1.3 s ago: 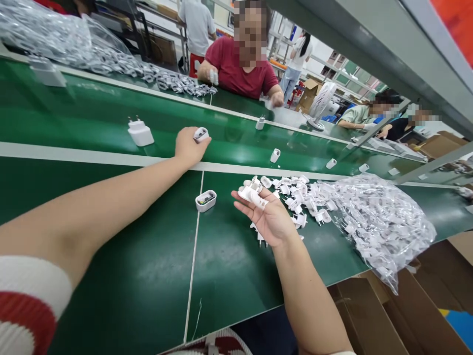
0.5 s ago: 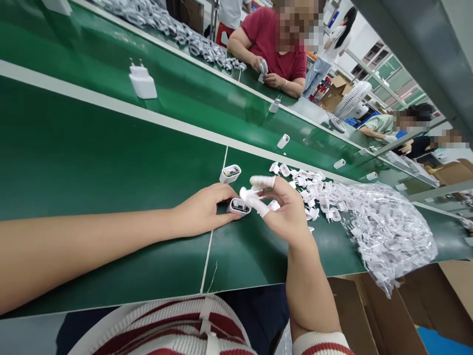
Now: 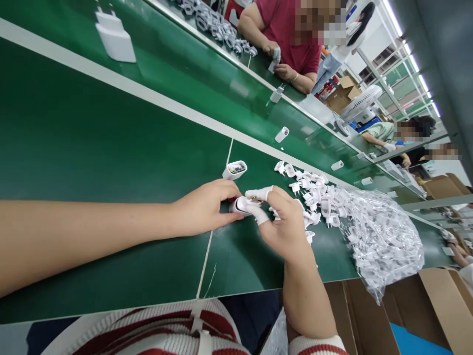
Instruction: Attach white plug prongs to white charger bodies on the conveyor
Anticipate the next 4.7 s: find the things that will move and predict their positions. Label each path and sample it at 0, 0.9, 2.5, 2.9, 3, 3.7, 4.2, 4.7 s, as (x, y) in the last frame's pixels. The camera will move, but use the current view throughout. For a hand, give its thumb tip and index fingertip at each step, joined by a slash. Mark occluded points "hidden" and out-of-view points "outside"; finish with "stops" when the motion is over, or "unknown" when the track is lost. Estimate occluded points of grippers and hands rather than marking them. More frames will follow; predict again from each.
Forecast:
white charger body: (238, 206) (233, 209) outside stops
white charger body: (282, 134) (282, 134) (236, 106) (249, 187) (242, 212) (233, 204) (223, 206) (222, 205)
white plug prong cap: (245, 203) (236, 209) (231, 45) stops
white plug prong cap: hidden hidden (278, 179) (281, 179) (277, 185) (247, 197) (230, 201) (228, 202)
left hand: (248, 215)/(242, 208) (247, 215)/(240, 208) (243, 115)/(238, 101) (252, 195)/(257, 170) (243, 216)/(249, 202) (241, 214)/(240, 203) (239, 214)/(237, 208) (239, 214)/(235, 208)
right hand: (254, 203)/(247, 201) (258, 211)/(251, 206) (278, 192)/(271, 181) (280, 181)/(279, 165) (276, 185)/(273, 168) (254, 203)/(252, 188) (245, 202)/(235, 196) (246, 203)/(238, 207)

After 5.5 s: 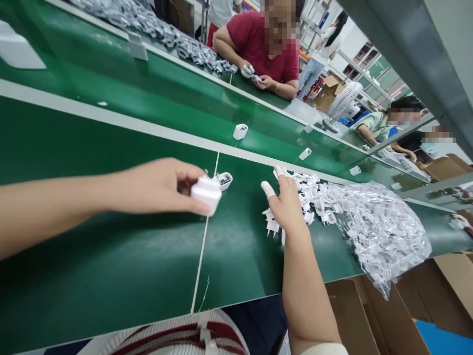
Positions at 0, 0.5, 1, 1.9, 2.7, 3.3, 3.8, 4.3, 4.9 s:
white charger body: (205, 198) (190, 158) (169, 104) (169, 104) (169, 104) (169, 104) (169, 104) (169, 104) hidden
white charger body: (240, 131) (240, 131) (229, 119) (223, 215) (211, 217) (207, 216) (207, 217) (192, 116) (161, 96)
white charger body: (305, 154) (305, 154) (305, 154) (305, 154) (305, 154) (305, 154) (305, 154) (305, 154) (220, 116)
white plug prong cap: (209, 184) (192, 146) (169, 93) (169, 93) (169, 93) (169, 93) (169, 93) (169, 93) hidden
white plug prong cap: hidden (274, 183) (292, 185) (223, 210) (203, 213) (200, 212) (200, 215) (194, 105) (160, 83)
left hand: (212, 208)/(214, 194) (219, 111)/(184, 78) (236, 130)/(230, 114) (230, 224)/(230, 214) (227, 221)/(226, 216) (226, 221)/(222, 217) (228, 222)/(226, 216) (205, 120)/(188, 114) (225, 119)/(212, 116)
right hand: (265, 183)/(271, 168) (278, 194)/(270, 178) (260, 184)/(271, 177) (237, 216)/(242, 199) (231, 211)/(222, 210) (228, 211)/(219, 210) (230, 212)/(223, 211) (279, 199)/(286, 192) (271, 180)/(281, 171)

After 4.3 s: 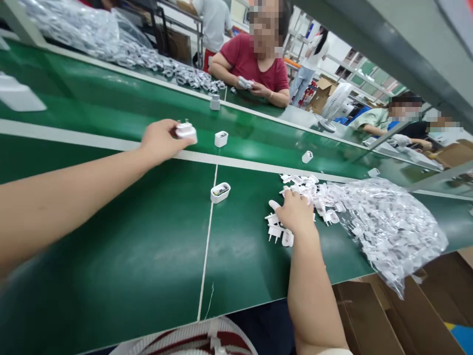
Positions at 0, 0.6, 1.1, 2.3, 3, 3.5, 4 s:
white charger body: (186, 135) (158, 123) (158, 123) (158, 123) (158, 123) (158, 123) hidden
white charger body: (221, 139) (212, 132) (230, 223) (219, 223) (225, 216) (190, 133) (188, 132)
white charger body: (307, 157) (307, 157) (307, 157) (307, 157) (307, 157) (307, 157) (242, 139)
white plug prong cap: (185, 127) (155, 114) (155, 114) (155, 114) (155, 114) (155, 114) hidden
white plug prong cap: hidden (274, 179) (244, 194) (220, 219) (226, 211) (190, 124) (185, 122)
white plug prong cap: hidden hidden hidden hidden hidden (282, 192) (284, 181)
left hand: (200, 136)/(186, 133) (219, 133)/(207, 131) (232, 231)/(235, 222) (232, 227)/(230, 221) (230, 222)/(232, 206) (196, 141)/(178, 124) (245, 145)/(238, 139)
right hand: (277, 203)/(284, 196) (264, 185)/(275, 175) (249, 198)/(253, 189) (238, 218)/(228, 216) (257, 189)/(262, 176) (286, 204)/(278, 191) (285, 179)/(281, 173)

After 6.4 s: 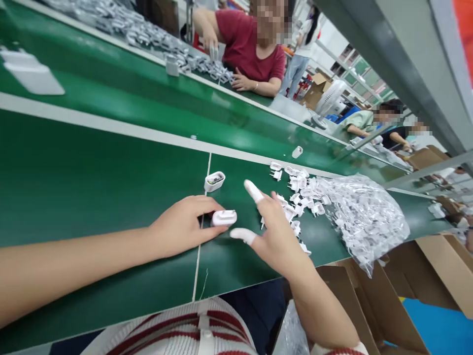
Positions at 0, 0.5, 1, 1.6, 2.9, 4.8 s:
white charger body: (223, 219) (193, 123) outside stops
white charger body: (214, 181) (214, 181) (214, 181) (217, 197) (201, 197) outside
white charger body: (297, 152) (297, 152) (297, 152) (297, 152) (297, 152) (211, 178)
white plug prong cap: (226, 214) (195, 116) (159, 99) stops
white plug prong cap: hidden hidden (280, 178) (240, 183) (216, 193) outside
left hand: (228, 226)/(227, 219) (204, 127)/(185, 123) (214, 159)/(202, 142) (225, 206)/(226, 194) (223, 202)/(224, 195) (219, 185)/(220, 172)
right hand: (237, 228)/(244, 187) (286, 228)/(299, 215) (282, 184)/(277, 175) (240, 179)/(238, 179) (229, 191)/(221, 190) unknown

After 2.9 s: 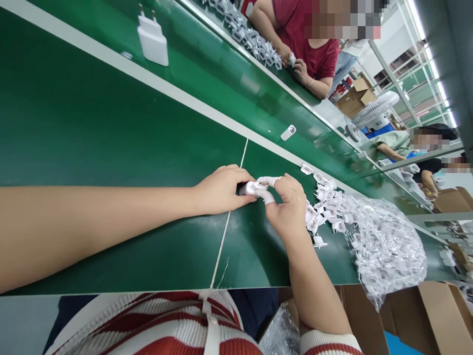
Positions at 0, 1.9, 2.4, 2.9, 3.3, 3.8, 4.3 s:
white charger body: (246, 189) outside stops
white charger body: (288, 132) (247, 171) (250, 181) (254, 195) (259, 197) (254, 202) (242, 201)
white plug prong cap: (253, 186) outside outside outside outside outside hidden
white plug prong cap: hidden hidden hidden (278, 190) (270, 194) (277, 190) (250, 200)
left hand: (257, 197)/(257, 189) (258, 180)/(257, 165) unknown

